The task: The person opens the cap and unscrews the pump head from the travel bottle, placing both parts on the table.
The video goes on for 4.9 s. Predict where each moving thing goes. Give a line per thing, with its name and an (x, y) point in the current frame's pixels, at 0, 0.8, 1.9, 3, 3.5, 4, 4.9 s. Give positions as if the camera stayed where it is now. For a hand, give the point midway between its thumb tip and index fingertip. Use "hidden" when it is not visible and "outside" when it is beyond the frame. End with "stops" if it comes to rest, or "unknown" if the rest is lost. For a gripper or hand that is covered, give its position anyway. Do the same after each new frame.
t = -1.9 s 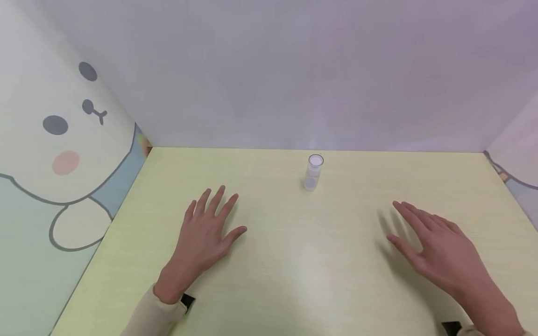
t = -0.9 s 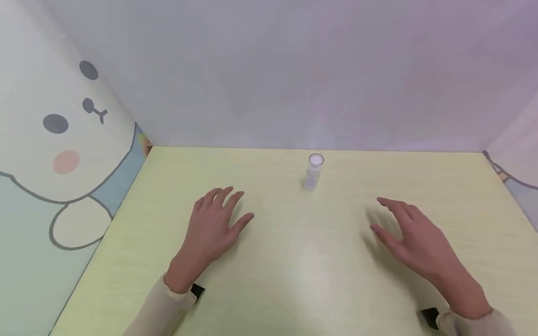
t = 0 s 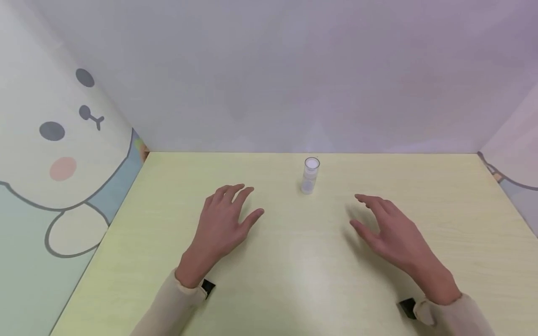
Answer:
left hand: (256, 203) (267, 198) (281, 187) (294, 178) (302, 172) (308, 166) (307, 168)
right hand: (358, 213) (345, 207) (330, 199) (319, 189) (314, 186) (311, 182) (313, 182)

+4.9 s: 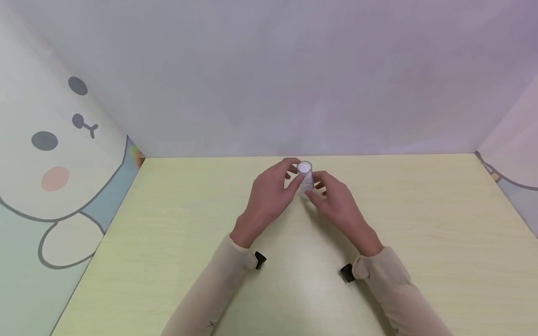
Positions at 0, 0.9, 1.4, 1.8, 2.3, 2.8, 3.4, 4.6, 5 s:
clear travel bottle body: (308, 185) (319, 199) (323, 202) (322, 208) (318, 212) stops
white pump head: (305, 173) (303, 189) (298, 196) (299, 202) (300, 208) (296, 210) stops
clear plastic cap: (305, 170) (299, 187) (294, 195) (294, 201) (298, 207) (294, 209) (290, 211) stops
left hand: (303, 172) (303, 189) (297, 199) (297, 207) (300, 210) (303, 210) (302, 213) stops
right hand: (310, 185) (320, 201) (320, 206) (319, 211) (316, 214) (314, 215) (313, 216) (319, 216) (317, 218)

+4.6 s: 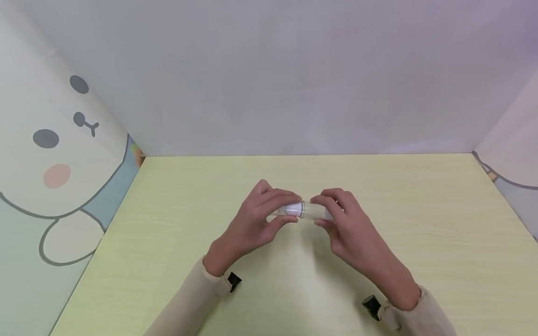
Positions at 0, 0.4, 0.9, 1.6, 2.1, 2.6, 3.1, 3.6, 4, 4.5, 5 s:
clear plastic cap: (288, 209) (287, 208) (284, 210) (271, 209) (266, 212) (264, 216) (261, 220) hidden hidden hidden hidden
left hand: (301, 214) (299, 213) (296, 216) (280, 215) (271, 218) (264, 221) (261, 225) (259, 227) (265, 218) (281, 210) (293, 217)

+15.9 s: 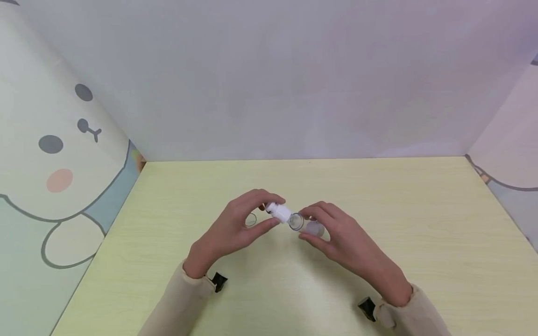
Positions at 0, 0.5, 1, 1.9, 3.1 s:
white pump head: (279, 212) (278, 213) (281, 217) (281, 224) (279, 219)
left hand: (282, 216) (282, 219) (284, 223) (280, 230) (279, 218)

